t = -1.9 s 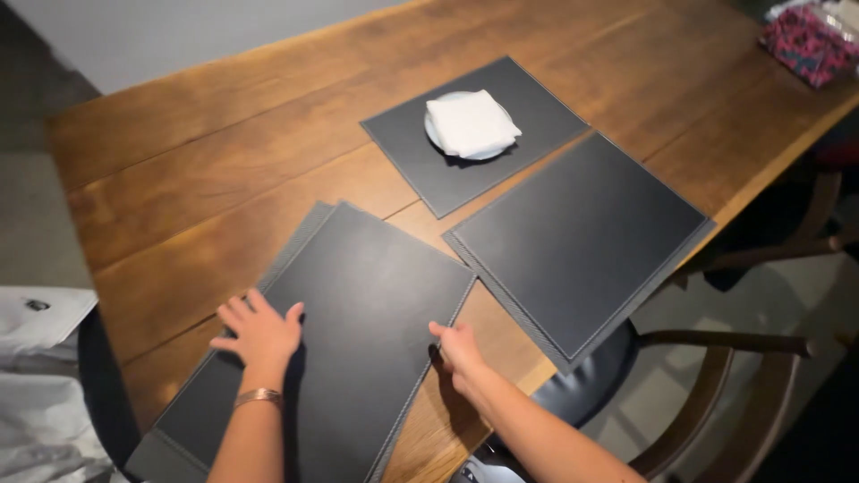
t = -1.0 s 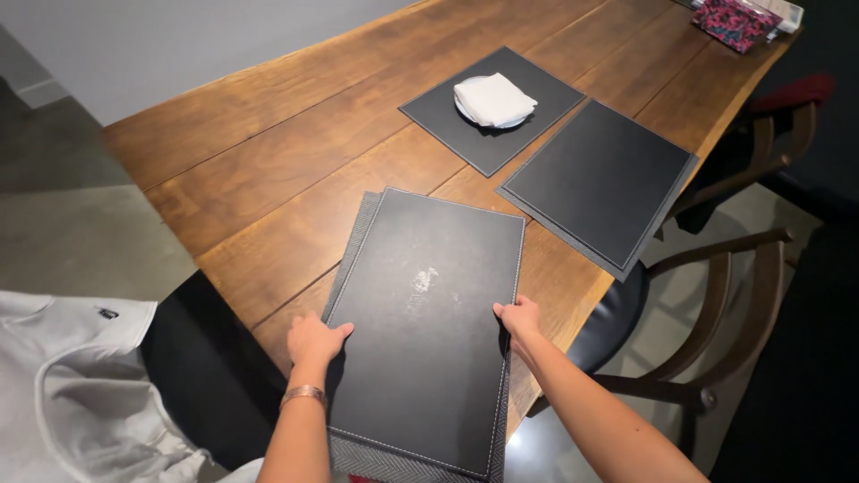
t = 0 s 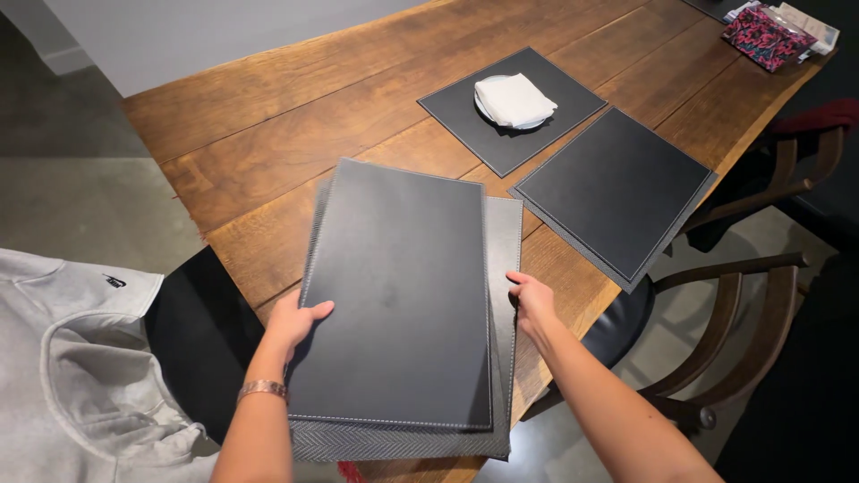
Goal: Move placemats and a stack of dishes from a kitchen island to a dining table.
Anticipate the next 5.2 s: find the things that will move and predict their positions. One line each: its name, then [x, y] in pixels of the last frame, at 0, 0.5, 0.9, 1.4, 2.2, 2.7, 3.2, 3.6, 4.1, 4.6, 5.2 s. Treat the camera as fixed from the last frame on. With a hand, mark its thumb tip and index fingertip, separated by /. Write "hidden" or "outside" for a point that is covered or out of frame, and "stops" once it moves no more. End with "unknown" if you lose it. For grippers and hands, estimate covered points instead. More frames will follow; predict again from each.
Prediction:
black leather placemat: [396, 288] [375, 260] [349, 249] [295, 182] [266, 178] [279, 176] [339, 143] [367, 134] [362, 142] [331, 153] [342, 160]
gray woven placemat: [389, 441] [421, 393] [402, 375] [381, 317] [317, 298] [325, 287] [392, 272] [401, 286] hidden hidden hidden
black leather placemat: [502, 282] [487, 257] [465, 237] [487, 231] [428, 209] [440, 205] [509, 433] stops
left hand: [332, 305]/[327, 291] [312, 280]/[309, 264] [298, 276]/[291, 262] [239, 226]/[228, 210] [198, 195]/[193, 187] [206, 184]/[199, 171] [230, 149]/[231, 136] [256, 132]/[244, 107] [271, 133]/[274, 109] [269, 123]/[287, 103] [316, 108]/[327, 112]
right hand: [517, 282]/[509, 271] [517, 225]/[535, 200] [458, 280]/[464, 259] [489, 287]/[498, 248] [453, 290]/[460, 248] [460, 275]/[468, 239] [440, 215]/[438, 222] [474, 160]/[462, 166] [462, 130]/[450, 116] [386, 174]/[416, 154] [380, 180]/[428, 166]

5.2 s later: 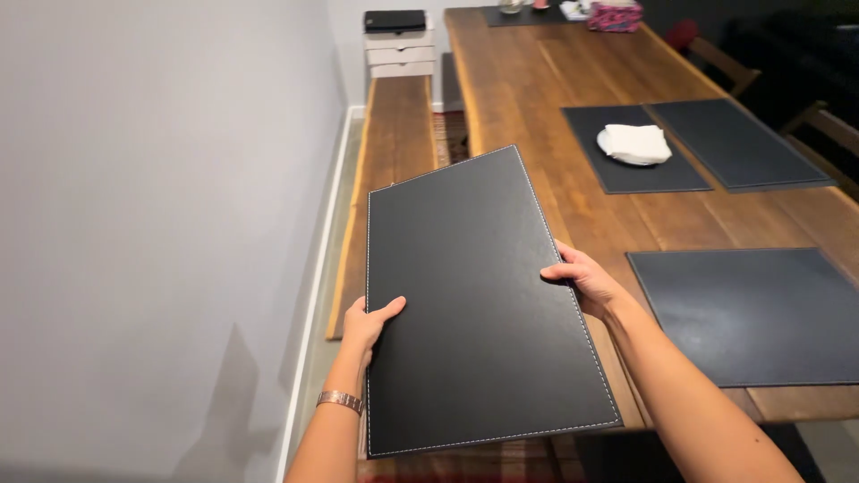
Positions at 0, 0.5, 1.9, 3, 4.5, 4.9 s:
black leather placemat: [472, 302] [485, 260] [489, 233] [511, 234] [521, 201] [522, 204]
gray woven placemat: hidden [588, 263] [540, 154] [550, 257] stops
left hand: [402, 299]/[388, 299] [423, 261]/[417, 252] [453, 255]/[450, 252] [461, 249]/[447, 236] [479, 235]/[465, 203] [479, 237]/[467, 204]
right hand: [544, 273]/[528, 243] [582, 245]/[556, 232] [585, 261]/[609, 254] [612, 249]/[614, 254] [619, 231]/[629, 230] [587, 257]/[614, 248]

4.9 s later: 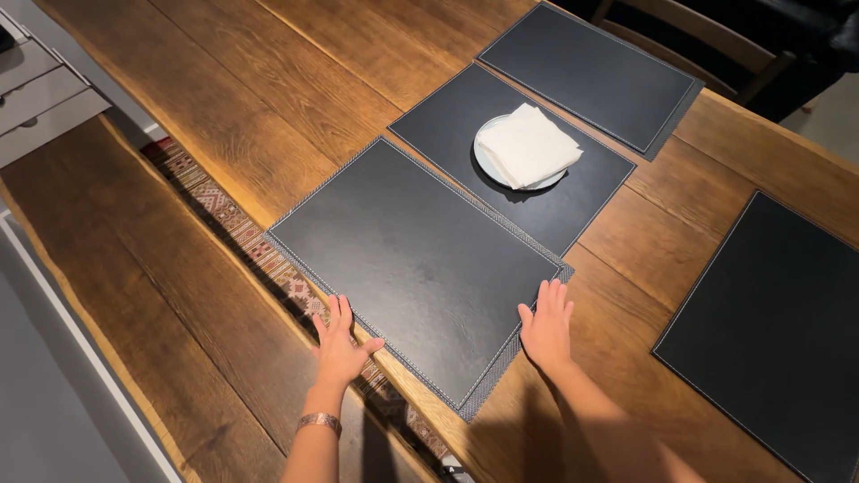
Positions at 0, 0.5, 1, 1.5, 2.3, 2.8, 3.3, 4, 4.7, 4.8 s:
black leather placemat: [419, 266] [420, 271] [416, 265] outside stops
gray woven placemat: [497, 373] [483, 385] outside stops
left hand: [384, 343]/[342, 294] [375, 341]/[340, 288] [382, 339]/[339, 285] [375, 344]/[330, 293] [415, 411]/[382, 335] [336, 427]/[305, 351] [442, 429]/[419, 355] [493, 305]/[458, 260] [466, 224]/[439, 207] [468, 219]/[444, 203]
right hand: [523, 304]/[547, 280] [509, 314]/[546, 285] [503, 317]/[546, 283] [508, 316]/[544, 283] [522, 371]/[552, 338] [384, 353]/[406, 313] [481, 428]/[507, 380] [564, 299]/[574, 258] [515, 168]/[507, 136] [508, 162]/[498, 131]

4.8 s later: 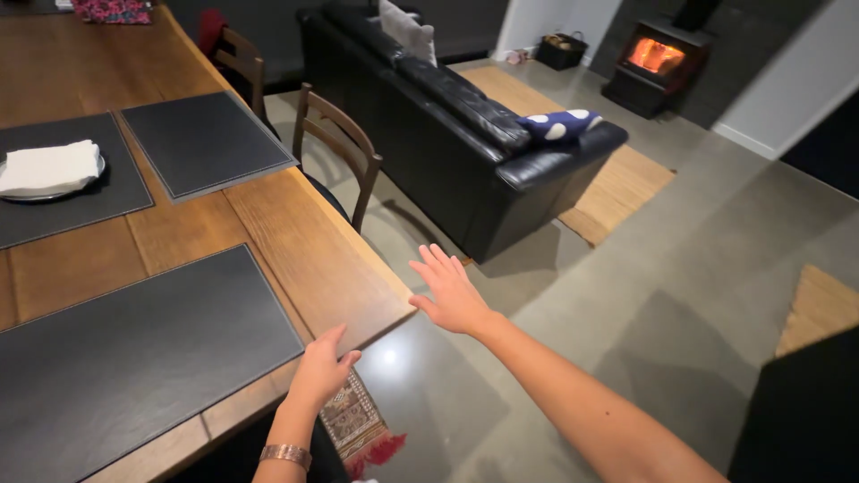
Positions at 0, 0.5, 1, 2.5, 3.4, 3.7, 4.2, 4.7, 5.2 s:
black leather placemat: [205, 141] [205, 141] [205, 141] [330, 168] [307, 155] [299, 159] [295, 157] [283, 135] [283, 135]
left hand: [358, 348]/[340, 318] [409, 316]/[386, 293] [393, 302]/[360, 280] [351, 266]/[308, 246] [348, 249]/[324, 233] [343, 246]/[318, 231] [343, 239]/[318, 222] [308, 225]/[265, 205] [183, 252]/[110, 262]
right hand: [413, 299]/[415, 260] [456, 255]/[448, 221] [437, 241]/[427, 212] [400, 241]/[401, 225] [357, 242]/[344, 219] [365, 223]/[371, 197] [362, 223]/[367, 193] [316, 205]/[311, 172] [129, 226]/[83, 191]

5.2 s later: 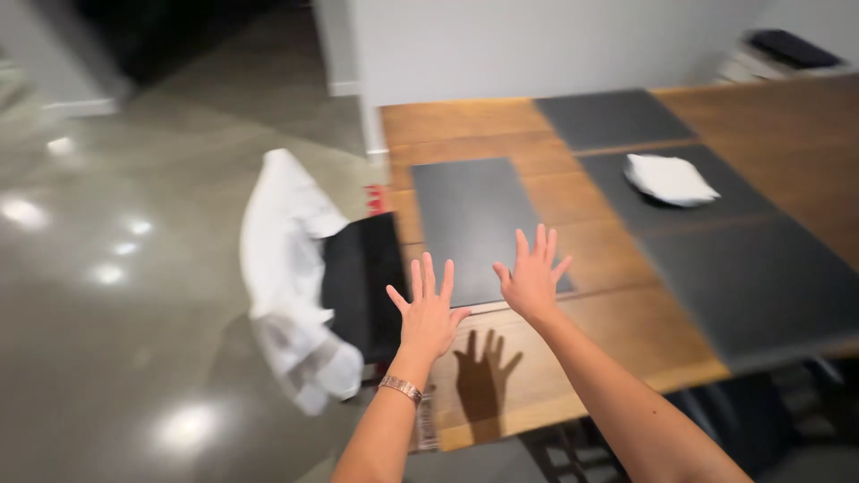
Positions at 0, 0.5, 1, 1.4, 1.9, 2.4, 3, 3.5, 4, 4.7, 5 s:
left hand: [469, 311]/[448, 262] [317, 245]/[275, 215] [167, 188]/[119, 163] [76, 153]/[26, 127] [57, 95]/[25, 78] outside outside outside outside outside outside
right hand: [497, 267]/[521, 232] [327, 191]/[330, 153] [189, 137]/[186, 102] [102, 100]/[101, 68] [79, 44]/[77, 26] outside outside outside outside outside outside

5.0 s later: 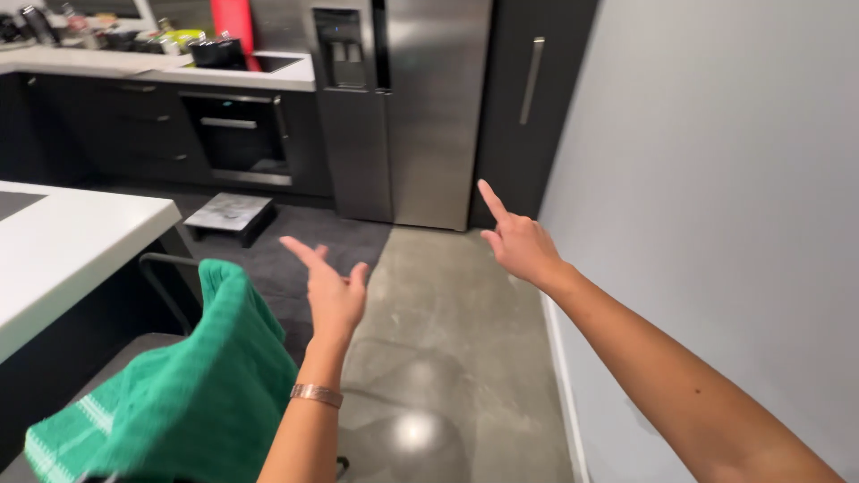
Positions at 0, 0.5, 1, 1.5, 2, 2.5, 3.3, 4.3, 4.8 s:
left hand: [363, 268]/[285, 237] [238, 184]/[158, 205] [150, 172]/[74, 201] [49, 187]/outside outside outside outside outside outside
right hand: [487, 236]/[485, 184] [352, 139]/[330, 102] [237, 116]/[208, 87] [106, 130]/[65, 105] outside outside outside outside outside

